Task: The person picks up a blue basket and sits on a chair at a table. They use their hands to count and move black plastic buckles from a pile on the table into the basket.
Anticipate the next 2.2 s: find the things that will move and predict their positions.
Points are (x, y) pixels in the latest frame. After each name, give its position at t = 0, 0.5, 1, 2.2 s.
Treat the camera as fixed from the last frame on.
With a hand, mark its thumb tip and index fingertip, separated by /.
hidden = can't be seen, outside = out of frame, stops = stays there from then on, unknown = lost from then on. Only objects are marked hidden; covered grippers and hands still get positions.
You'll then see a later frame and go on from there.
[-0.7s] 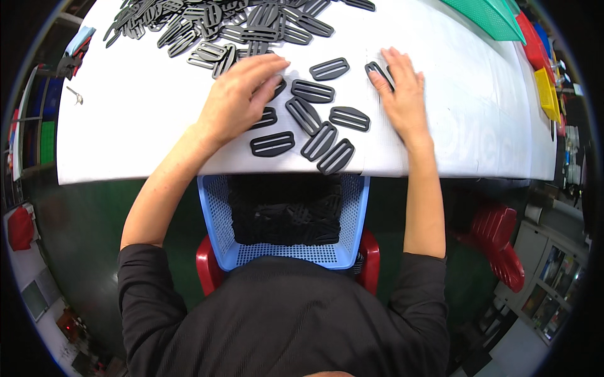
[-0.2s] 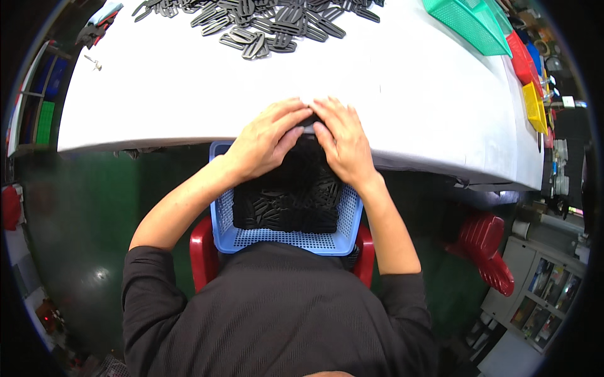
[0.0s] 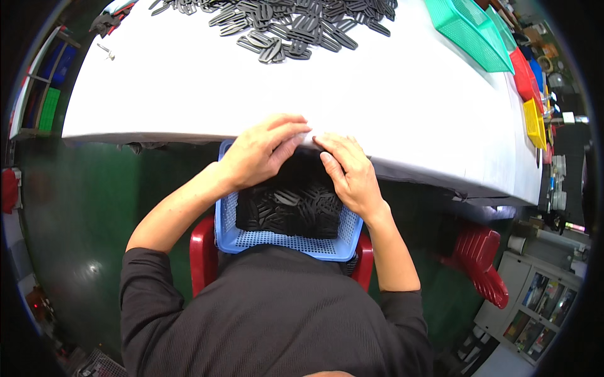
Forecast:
black plastic buckle: hidden hidden (314, 99) (295, 122)
left hand: (293, 138)/(305, 124) (288, 49)/(281, 31) (349, 122)/(363, 102) (288, 82)/(285, 62)
right hand: (323, 154)/(319, 136) (303, 39)/(310, 23) (373, 92)/(373, 75) (323, 121)/(321, 100)

